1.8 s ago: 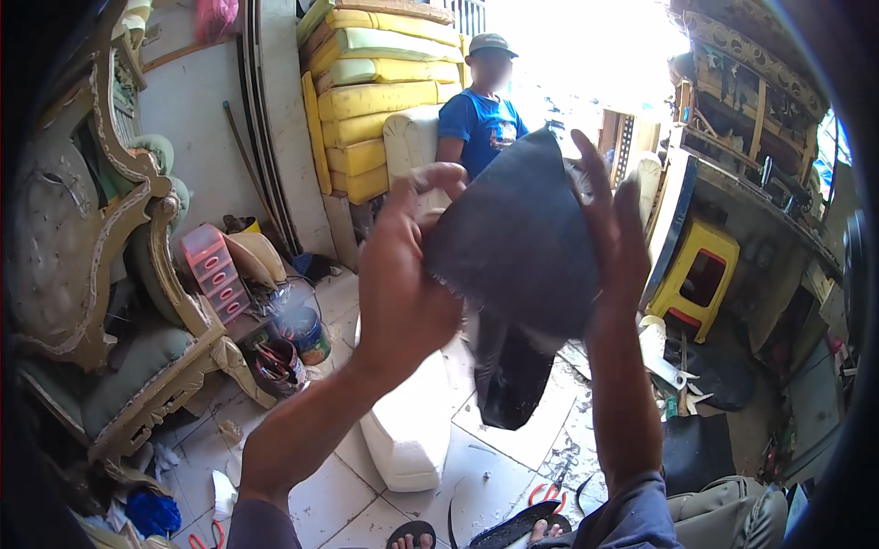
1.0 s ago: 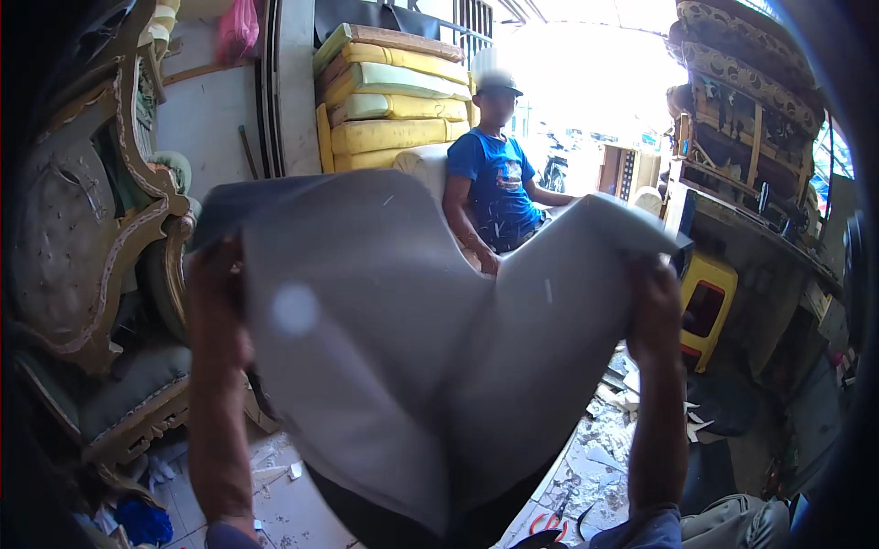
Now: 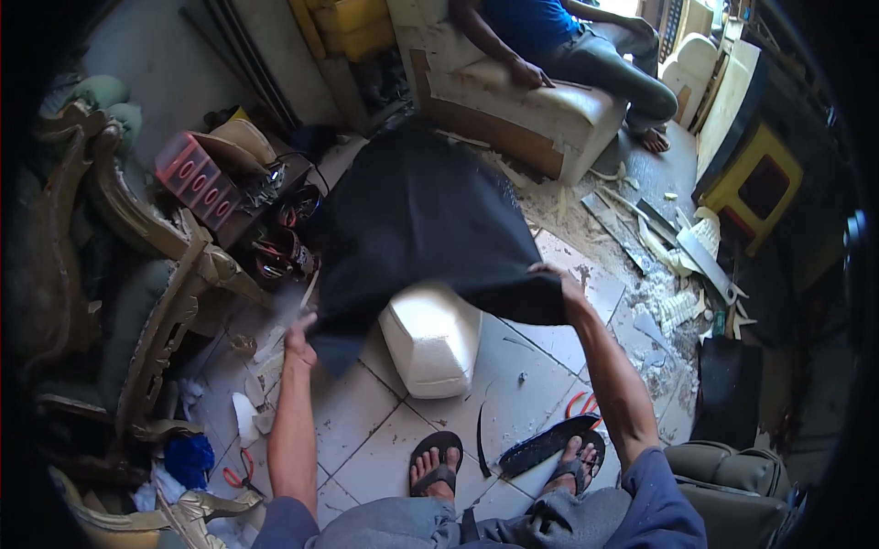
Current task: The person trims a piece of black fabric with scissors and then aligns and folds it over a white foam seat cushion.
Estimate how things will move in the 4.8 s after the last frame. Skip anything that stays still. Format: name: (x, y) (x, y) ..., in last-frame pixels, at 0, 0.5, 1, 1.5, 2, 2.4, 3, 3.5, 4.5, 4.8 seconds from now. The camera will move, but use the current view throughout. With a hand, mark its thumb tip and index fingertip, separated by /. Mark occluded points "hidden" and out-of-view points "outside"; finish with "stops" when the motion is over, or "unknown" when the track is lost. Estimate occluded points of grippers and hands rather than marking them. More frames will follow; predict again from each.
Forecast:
large black vinyl seat cover: (423, 226) (426, 240) (431, 285) (436, 304) (439, 295) (439, 286) (448, 289) (446, 271) (446, 290) (452, 291)
left hand: (309, 314)/(312, 304) (329, 341)/(333, 336) (326, 394)/(331, 390) (332, 419)/(338, 419) (404, 414)/(392, 396) (389, 277)/(384, 266) (467, 282)/(455, 247) (460, 271)/(450, 241) (395, 169)/(398, 178) (396, 160)/(394, 162)
right hand: (538, 273)/(531, 269) (539, 303)/(535, 294) (556, 376)/(552, 365) (561, 402)/(560, 394) (476, 426)/(482, 391) (477, 286)/(480, 281) (432, 157)/(438, 158) (441, 142)/(444, 141) (443, 156)/(449, 159) (446, 154)/(449, 150)

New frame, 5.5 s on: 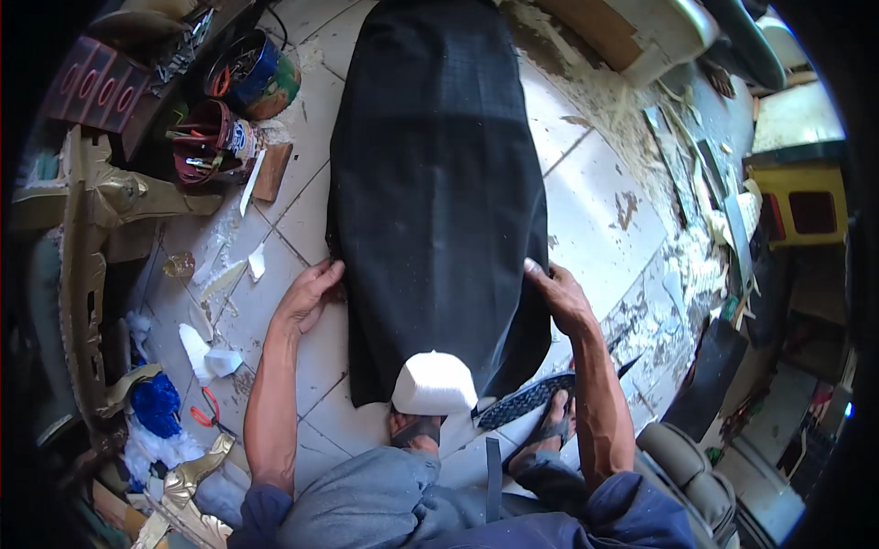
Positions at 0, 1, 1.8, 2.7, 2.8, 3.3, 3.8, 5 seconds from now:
large black vinyl seat cover: (437, 192) (448, 247) (450, 221) (464, 126) (460, 101) stops
white foam seat cushion: (434, 383) (434, 383) (439, 394) (451, 251) stops
small patterned black fabric piece: (525, 401) (525, 401) (525, 401) (525, 401) (512, 409) (509, 370) (405, 374) (447, 263)
left hand: (337, 261)/(347, 260) (337, 381)/(350, 348) (382, 387)/(385, 367) (369, 301)/(349, 289) (359, 326)/(346, 317) (445, 357)/(445, 343) (362, 382)/(399, 333) (412, 279)/(395, 242)
right hand: (526, 266)/(527, 262) (533, 376)/(519, 352) (489, 383)/(501, 372) (530, 363)/(530, 340) (538, 393)/(533, 383) (513, 415)/(502, 407) (426, 434)/(393, 418) (495, 245)/(502, 243)

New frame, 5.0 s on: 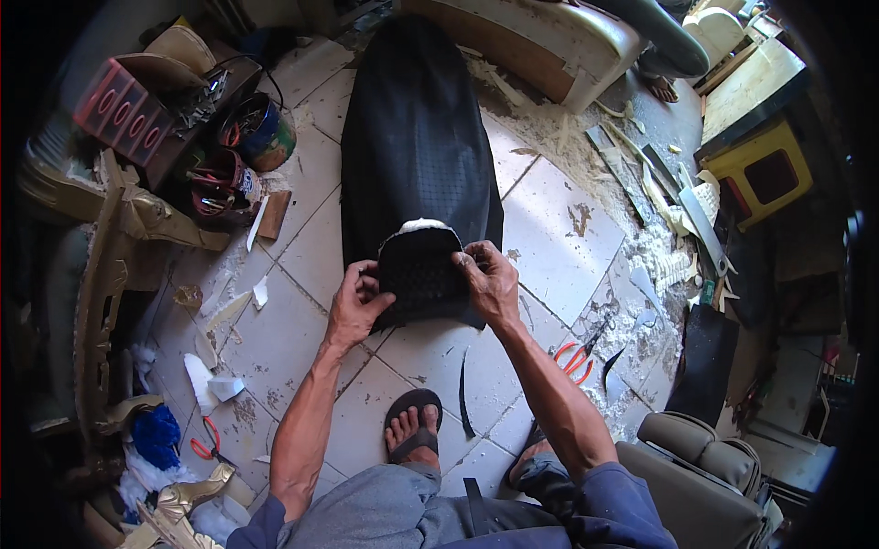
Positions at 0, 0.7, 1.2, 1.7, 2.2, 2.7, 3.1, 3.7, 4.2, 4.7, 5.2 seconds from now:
small patterned black fabric piece: (420, 274) (428, 247) (423, 256) (419, 266) (426, 261) (429, 266) (483, 345) (503, 319) stops
large orange-handled scissors: (580, 355) (580, 355) (580, 355) (580, 355) (580, 355) (580, 355) (580, 355) (577, 359) (505, 435) (514, 421) (514, 421)
left hand: (393, 295)/(377, 265) (446, 275)/(441, 232) (445, 282)/(442, 236) (404, 331)/(383, 320) (393, 312)/(373, 309) (387, 305)/(379, 300) (452, 357)/(444, 349) (504, 355)/(518, 327) (501, 385)/(511, 373) (499, 387)/(510, 380) (499, 389)/(508, 383)
right hand: (459, 255)/(467, 256) (459, 256)/(464, 259) (458, 300)/(463, 295) (465, 317)/(465, 312) (461, 310)/(468, 301) (466, 307)/(466, 300) (513, 377)/(514, 372) (567, 361)/(582, 364) (488, 426)/(490, 436) (496, 416)/(487, 429) (494, 415)/(485, 429)

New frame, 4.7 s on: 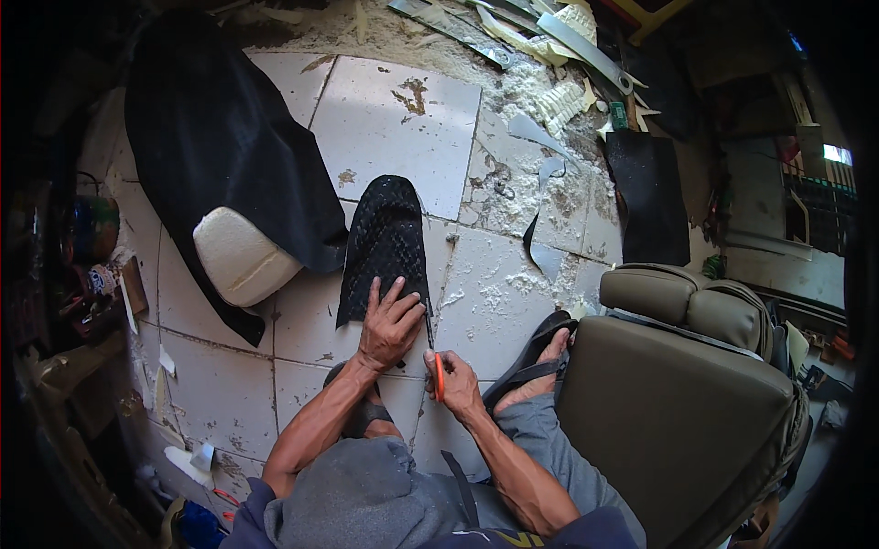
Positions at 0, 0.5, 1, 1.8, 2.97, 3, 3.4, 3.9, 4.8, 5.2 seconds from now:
small patterned black fabric piece: (385, 251) (384, 253) (384, 258) (384, 265) (388, 269) (388, 269) (389, 272) stops
large orange-handled scissors: (435, 362) (436, 362) (432, 363) (429, 359) (428, 366) (427, 366) (428, 354) (428, 350) stops
left hand: (416, 320)/(421, 309) (416, 323)/(421, 314) (414, 330)/(419, 321) (413, 341)/(417, 329) (411, 343)/(415, 331) (411, 342)/(415, 331) (410, 344)/(415, 335) (407, 346)/(414, 337) (401, 339)/(412, 327) (400, 338)/(410, 328)
right hand: (426, 354)/(430, 368) (425, 353)/(428, 368) (421, 352)/(424, 370) (418, 348)/(420, 363) (424, 351)/(416, 371) (423, 351)/(416, 371) (421, 339)/(416, 362) (425, 334)/(416, 357) (423, 331)/(418, 351) (424, 331)/(418, 350)

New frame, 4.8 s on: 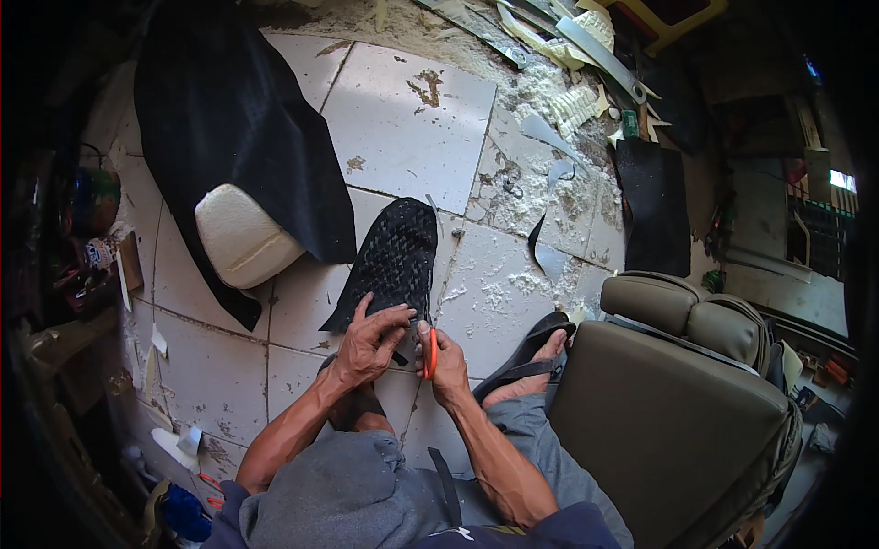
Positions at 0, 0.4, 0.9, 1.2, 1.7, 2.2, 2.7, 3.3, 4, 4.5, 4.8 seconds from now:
small patterned black fabric piece: (391, 268) (391, 268) (390, 270) (389, 272) (391, 275) (392, 275) (394, 278) (395, 277) (385, 278) (371, 328) (361, 318)
large orange-handled scissors: (430, 338) (430, 340) (427, 341) (423, 335) (421, 335) (424, 328) (427, 321) (434, 307) (432, 320) (446, 387) (388, 406)
left hand: (399, 331)/(411, 319) (398, 330)/(410, 321) (397, 333)/(406, 323) (396, 336)/(406, 326) (395, 339)/(404, 332) (393, 341)/(400, 336) (393, 342)/(402, 336) (393, 344)/(402, 336) (364, 332)/(372, 325) (315, 336)/(321, 331) (306, 326)/(310, 323)
right hand: (422, 325)/(415, 344) (423, 324)/(416, 343) (421, 317)/(415, 337) (423, 310)/(417, 334) (424, 308)/(418, 331) (426, 304)/(421, 327) (433, 297)/(428, 321) (440, 284)/(433, 310) (441, 299)/(437, 322) (463, 375)/(479, 364) (399, 375)/(398, 344)

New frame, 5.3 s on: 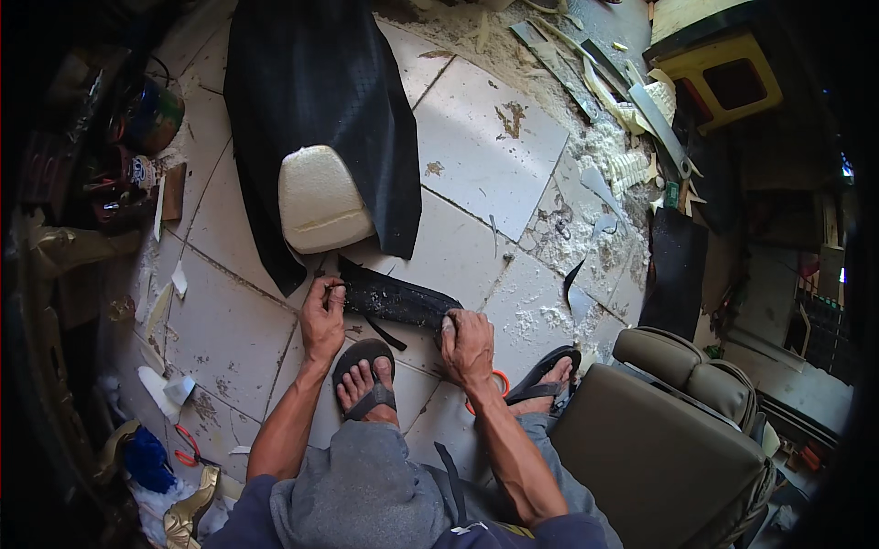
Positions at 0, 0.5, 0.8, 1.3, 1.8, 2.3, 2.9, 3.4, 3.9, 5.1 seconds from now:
large orange-handled scissors: (492, 386) (492, 386) (492, 386) (492, 386) (492, 386) (468, 377) (469, 393) (469, 393) (469, 393) (458, 385)
left hand: (341, 286)/(340, 284) (346, 282)/(341, 279) (348, 285)/(335, 277) (351, 292)/(337, 279) (424, 338)/(433, 314) (424, 334)/(431, 309) (418, 327)/(428, 306) (423, 326)/(429, 303) (430, 333)/(440, 302) (439, 343)/(441, 301)
right hand: (447, 324)/(451, 317) (441, 310)/(449, 310) (441, 307)/(450, 307) (440, 307)/(450, 307) (440, 304)/(449, 306) (477, 372)/(481, 361) (468, 343)/(476, 327) (461, 316)/(464, 311) (470, 299)/(478, 304) (445, 382)/(464, 383)

